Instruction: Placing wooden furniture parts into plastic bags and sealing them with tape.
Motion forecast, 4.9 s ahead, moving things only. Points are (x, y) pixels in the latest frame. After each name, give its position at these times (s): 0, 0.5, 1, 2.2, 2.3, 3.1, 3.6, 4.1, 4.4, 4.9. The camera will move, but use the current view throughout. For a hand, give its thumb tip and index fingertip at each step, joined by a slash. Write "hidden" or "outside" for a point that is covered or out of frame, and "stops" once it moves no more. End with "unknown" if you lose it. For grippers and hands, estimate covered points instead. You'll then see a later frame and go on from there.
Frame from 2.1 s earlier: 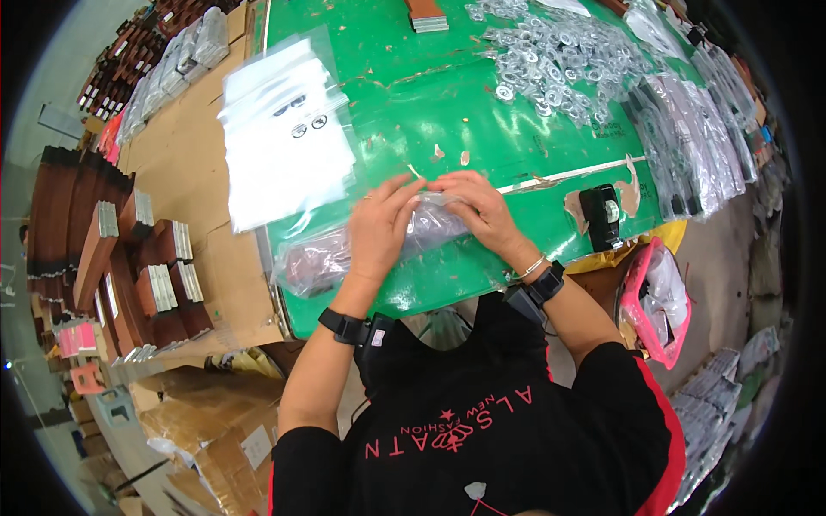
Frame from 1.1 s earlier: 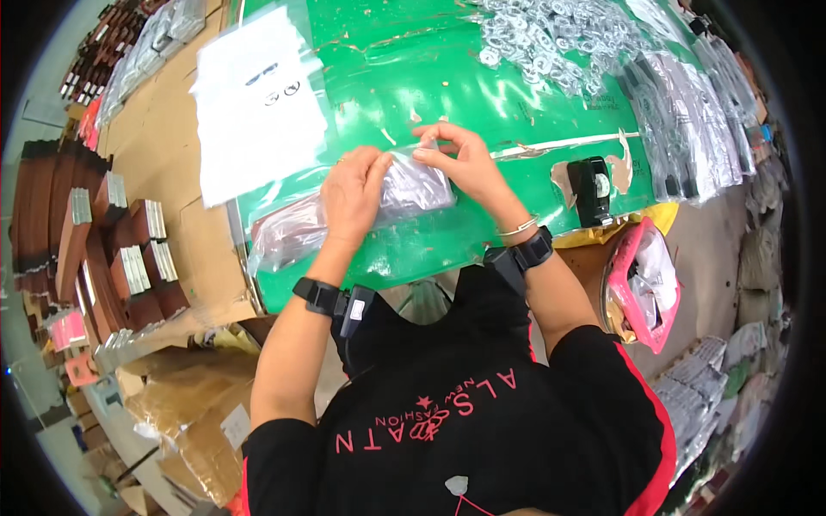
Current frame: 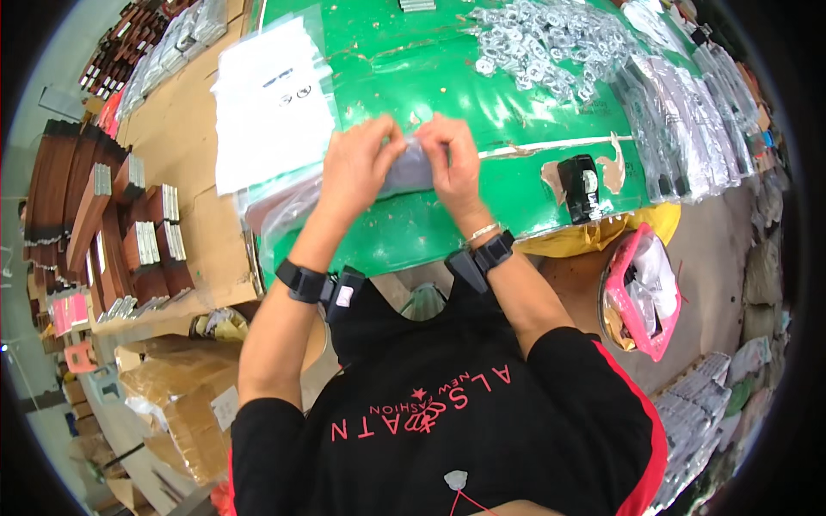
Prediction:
wooden slats in a clear plastic bag: (338, 187) (354, 210) (364, 211) (365, 208) (363, 208) (367, 207) (365, 206) (362, 222) (357, 226) (365, 220)
left hand: (405, 151)/(392, 148) (416, 184)/(405, 186) (417, 191)/(426, 169) (413, 191)/(416, 179) (412, 190)/(415, 178) (409, 189)/(411, 177) (405, 189)/(408, 177) (425, 205)/(428, 192) (433, 209)/(436, 201) (435, 199)/(434, 190)
right hand: (422, 144)/(430, 147) (439, 178)/(442, 173) (444, 178)/(440, 155) (575, 194)/(595, 184) (579, 186)/(597, 178) (586, 227)/(585, 225) (573, 217)/(573, 223) (451, 183)/(458, 187) (440, 178)/(451, 185) (454, 192)/(472, 177)

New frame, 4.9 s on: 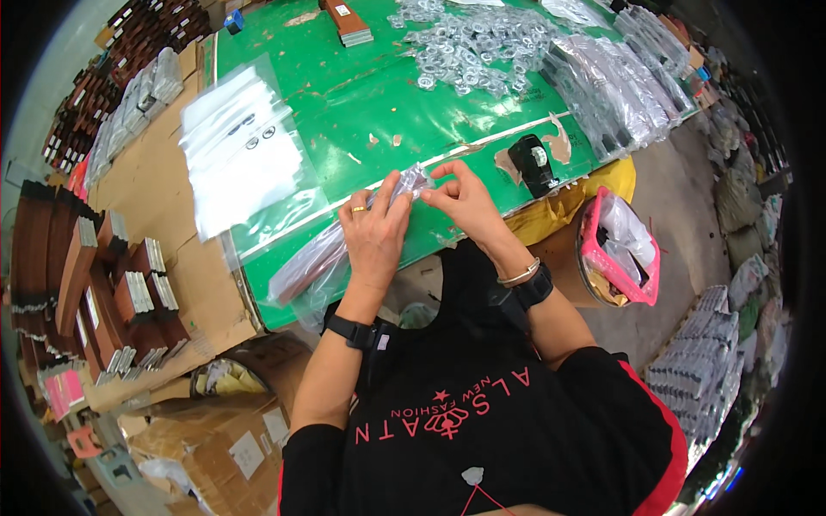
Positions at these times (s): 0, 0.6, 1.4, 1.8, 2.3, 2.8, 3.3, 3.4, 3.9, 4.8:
wooden slats in a clear plastic bag: (346, 239) (338, 229) (324, 223) (321, 224) (337, 223) (354, 223) (352, 224) (350, 227) (359, 233) (368, 191)
left hand: (405, 206)/(403, 197) (394, 196)/(388, 169) (321, 281)/(269, 248) (268, 254)/(264, 231) (282, 246)/(283, 240) (294, 251)/(302, 248) (293, 243)/(303, 245) (293, 244)/(303, 246) (307, 252)/(319, 252) (356, 248)/(352, 245)
right hand: (422, 195)/(434, 179) (409, 194)/(424, 170) (388, 194)/(365, 160) (392, 196)/(369, 163) (413, 195)/(389, 162) (425, 201)/(400, 170) (349, 222)/(353, 211) (347, 218)/(353, 211) (360, 224)/(351, 220) (376, 222)/(366, 207)

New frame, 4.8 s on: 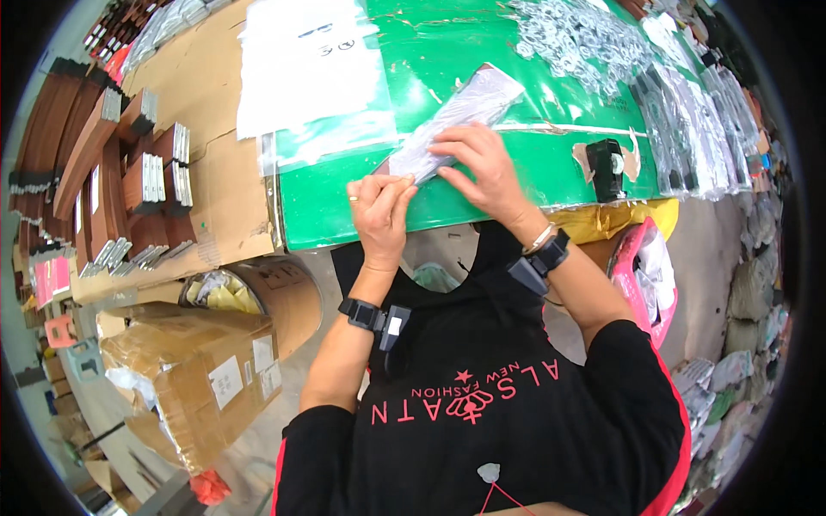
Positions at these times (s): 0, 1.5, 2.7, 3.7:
left hand: (414, 188)/(410, 184) (377, 185)/(364, 162) (380, 183)/(367, 159) (401, 187)/(395, 170)
right hand: (444, 168)/(439, 149) (610, 179)/(617, 174) (576, 221)/(577, 227) (413, 181)/(425, 186)

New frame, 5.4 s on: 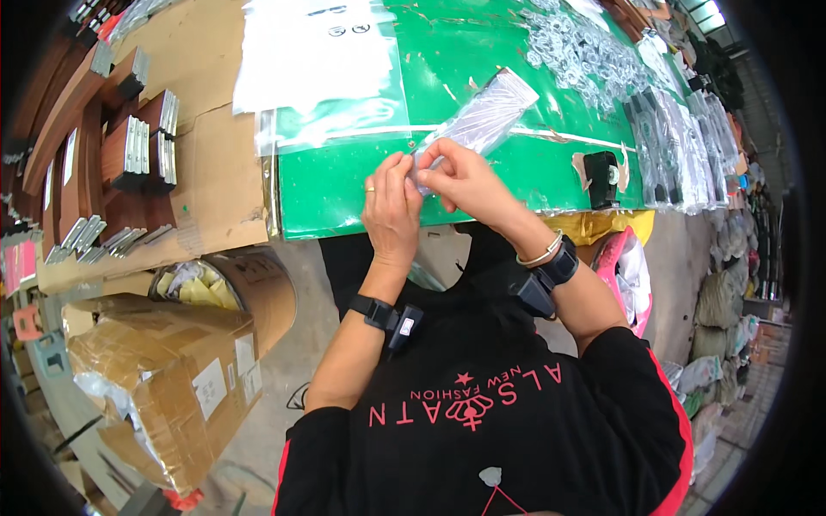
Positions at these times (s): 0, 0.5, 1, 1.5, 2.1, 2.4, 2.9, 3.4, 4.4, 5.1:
wooden slats in a clear plastic bag: (470, 132) (469, 134) (472, 132) (490, 127) (490, 127) (490, 127) (490, 127) (486, 126) (519, 175) (511, 180)
left hand: (408, 179)/(408, 159) (403, 179)/(405, 159) (398, 182)/(399, 161) (448, 176)/(435, 116) (435, 167)/(453, 112) (432, 165)/(453, 112) (439, 167)/(457, 113) (456, 145)/(458, 127) (489, 174)/(489, 172) (495, 187)/(507, 158)
right hand: (419, 176)/(423, 170) (429, 197)/(442, 190) (425, 198)/(436, 190) (610, 196)/(629, 193) (601, 202)/(609, 198) (599, 222)/(601, 216) (591, 210)/(589, 214) (566, 223)/(565, 227) (515, 169)/(517, 173) (502, 174)/(518, 163)

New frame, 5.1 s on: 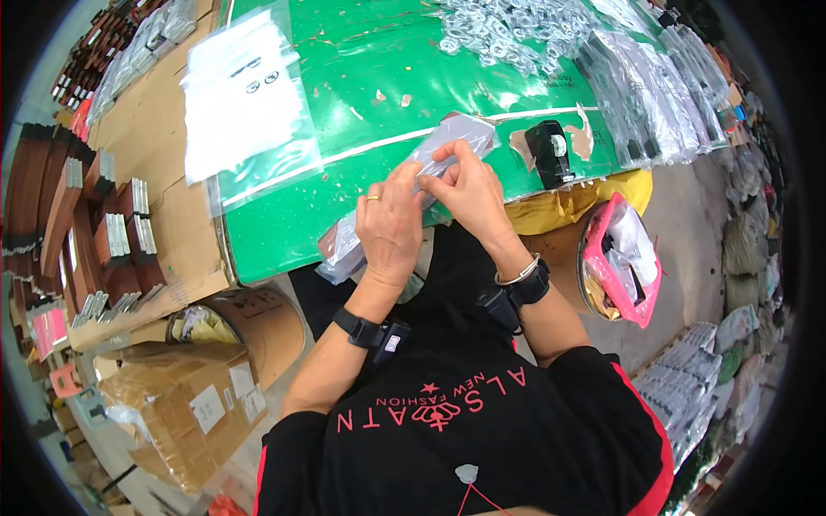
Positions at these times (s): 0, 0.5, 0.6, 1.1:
wooden slats in a clear plastic bag: (407, 191) (397, 178) (394, 176) (384, 166)
left hand: (416, 196)/(413, 166) (394, 168)/(387, 146) (388, 161)/(383, 146) (378, 157)/(380, 147)
right hand: (421, 181)/(440, 163) (418, 171)/(433, 151) (419, 173)/(431, 147) (416, 163)/(423, 148)

